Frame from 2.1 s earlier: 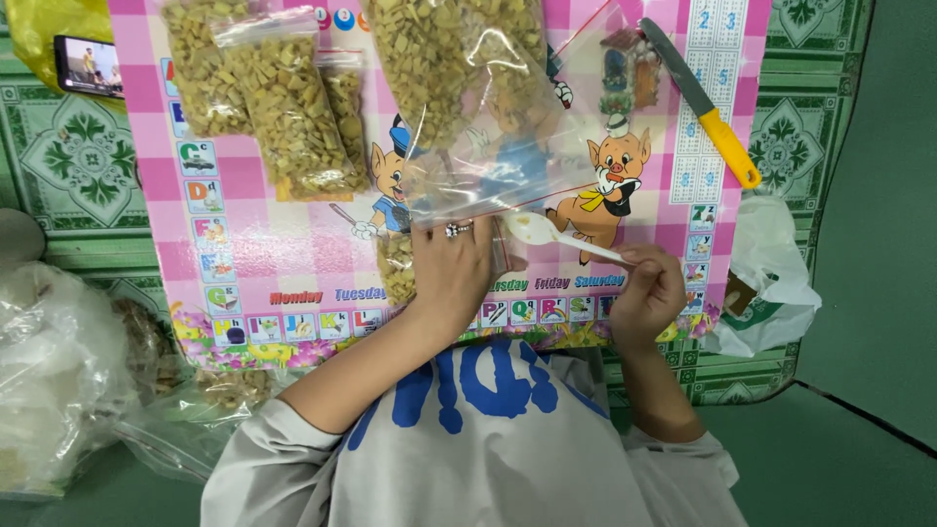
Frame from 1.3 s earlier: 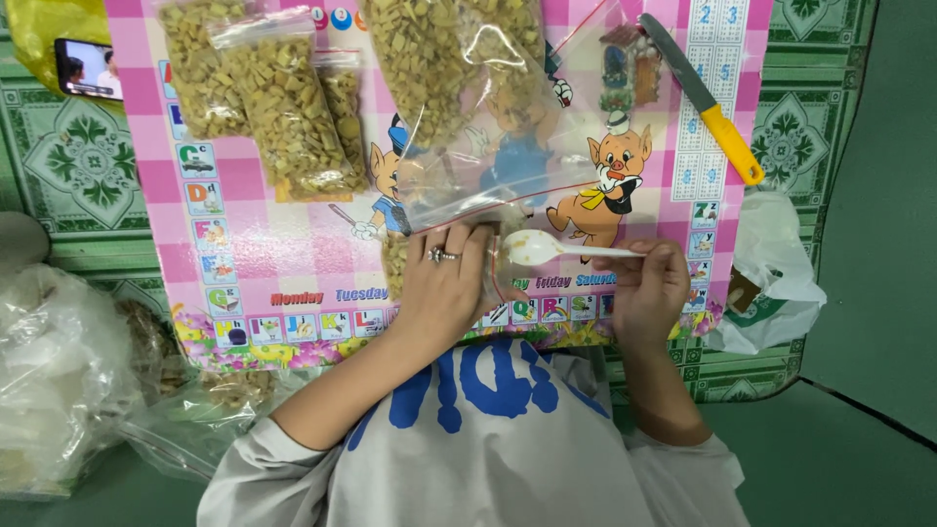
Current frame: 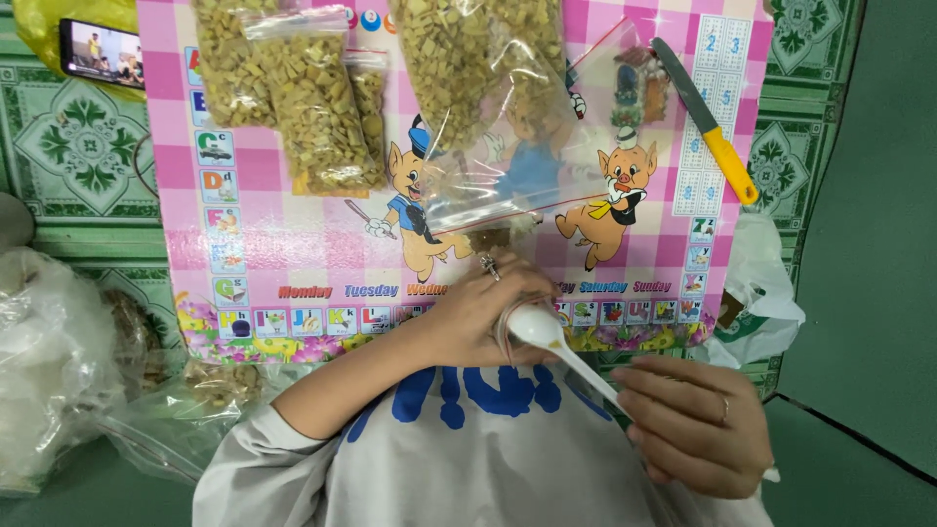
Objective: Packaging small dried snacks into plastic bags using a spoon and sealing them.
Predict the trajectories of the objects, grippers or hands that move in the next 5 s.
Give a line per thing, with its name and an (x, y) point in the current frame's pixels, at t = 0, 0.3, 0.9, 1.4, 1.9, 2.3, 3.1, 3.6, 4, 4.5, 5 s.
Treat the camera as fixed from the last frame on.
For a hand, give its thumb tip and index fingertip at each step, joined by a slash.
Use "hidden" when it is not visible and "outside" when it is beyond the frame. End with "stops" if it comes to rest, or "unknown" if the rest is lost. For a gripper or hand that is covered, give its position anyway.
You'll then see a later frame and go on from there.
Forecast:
white plastic spoon: (571, 359) (565, 361) (641, 342) (555, 339) (598, 352) (547, 243) (564, 215) (528, 195) (520, 192) (514, 183) (529, 179)
small zip bag of dried snacks: (515, 319) (517, 317) (505, 307) (522, 317) (518, 310) (388, 270) (407, 231) (413, 218) (418, 220) (422, 221) (415, 226)
left hand: (544, 359)/(549, 293) (537, 359)/(548, 286) (538, 333)/(527, 274) (547, 340)/(549, 279) (545, 332)/(539, 275) (438, 271)/(397, 225) (455, 233)/(417, 183) (461, 230)/(431, 176) (466, 233)/(434, 177) (467, 233)/(436, 182) (462, 237)/(428, 186)
right hand: (624, 462)/(623, 425) (635, 462)/(628, 422) (765, 380)/(750, 375) (587, 438)/(601, 405) (721, 436)/(701, 417) (645, 277)/(622, 273) (623, 250)/(611, 243) (536, 210)/(545, 217) (525, 202)/(545, 236) (529, 204)/(527, 232) (562, 209)/(555, 215)

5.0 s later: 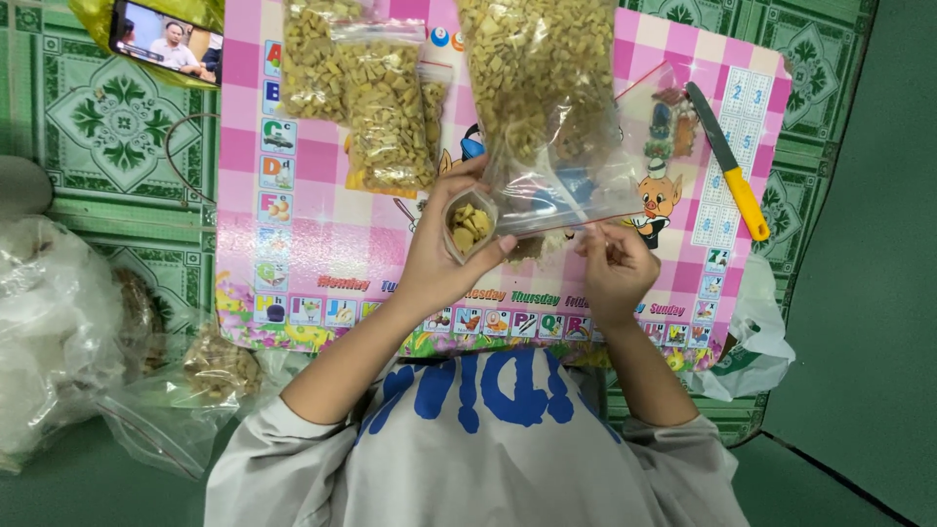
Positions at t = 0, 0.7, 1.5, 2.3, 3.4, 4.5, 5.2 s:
white plastic spoon: (565, 193) (603, 231) (590, 221) (605, 231) (604, 365) (602, 208) (560, 206)
small zip bag of dried snacks: (470, 225) (521, 299) (532, 300) (530, 301) (538, 336) (459, 275) (453, 256)
left hand: (515, 239)/(486, 189) (543, 323)/(533, 264) (547, 323)/(542, 265) (547, 323)/(541, 266) (546, 372)/(584, 329) (496, 292)/(481, 241) (491, 263)/(466, 220)
right hand: (593, 224)/(586, 228) (648, 259)/(646, 261) (620, 248)/(627, 247) (655, 258)/(654, 257) (688, 392)/(679, 404) (645, 251)/(641, 253) (606, 243)/(600, 244)

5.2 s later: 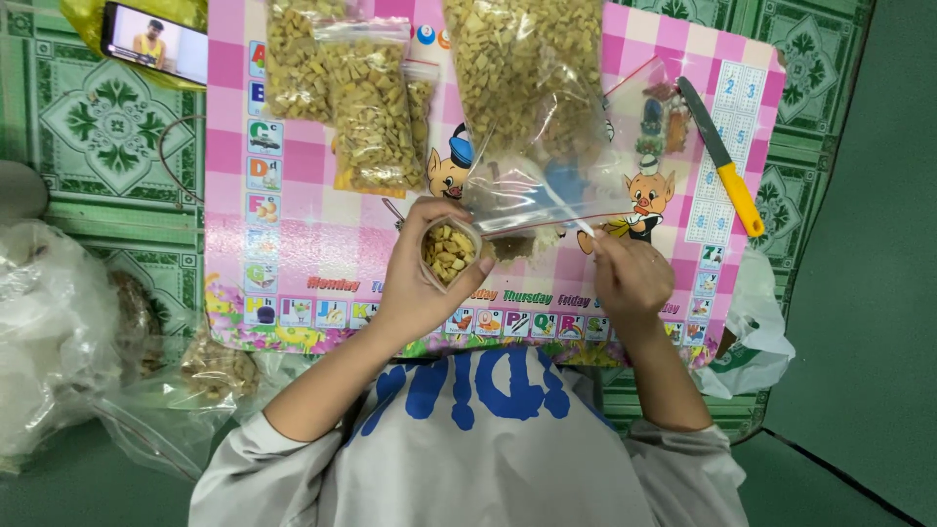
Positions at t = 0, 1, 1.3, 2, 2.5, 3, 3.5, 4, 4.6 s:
white plastic spoon: (556, 201) (540, 190) (529, 189) (588, 232) (629, 285) (594, 345) (585, 372) (581, 393) (673, 357)
small zip bag of dried snacks: (448, 252) (444, 253) (453, 257) (506, 297) (515, 299) (530, 327) (533, 337) (539, 336) (536, 329)
left hand: (486, 259)/(461, 216) (483, 259)/(459, 219) (490, 265)/(467, 222) (523, 323)/(525, 267) (530, 322)/(522, 265) (550, 350)/(555, 298) (543, 369)/(575, 317) (539, 371)/(581, 314) (539, 349)/(573, 304)
right hand: (603, 238)/(597, 239) (562, 223)/(556, 226) (562, 221)/(555, 223) (636, 259)/(631, 252) (693, 317)/(691, 303) (674, 397)/(669, 371) (635, 493)/(630, 450) (616, 491)/(617, 461) (754, 408)/(766, 396)

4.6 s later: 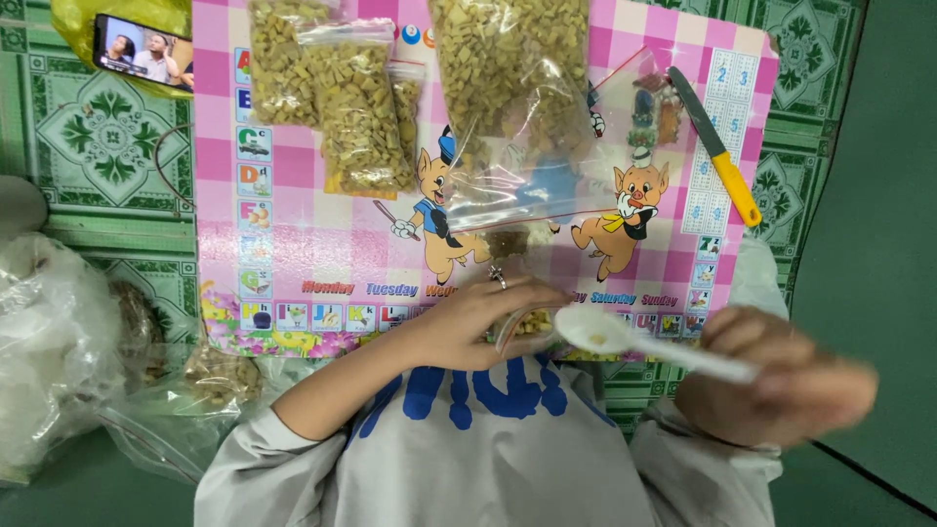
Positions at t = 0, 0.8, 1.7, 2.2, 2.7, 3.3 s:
white plastic spoon: (662, 350) (544, 205) stops
small zip bag of dried snacks: (527, 325) (507, 291) (540, 274) (529, 267) (524, 265) (507, 272)
left hand: (531, 345)/(564, 299) (517, 305)/(529, 280) (535, 284)/(539, 276) (519, 280)/(519, 270) (507, 273)/(512, 270) (521, 272)/(519, 266)
right hand: (745, 399)/(756, 387) (593, 243)/(590, 232) (556, 289)/(572, 284) (538, 286)/(570, 287) (541, 279)/(567, 281) (621, 334)/(619, 306)

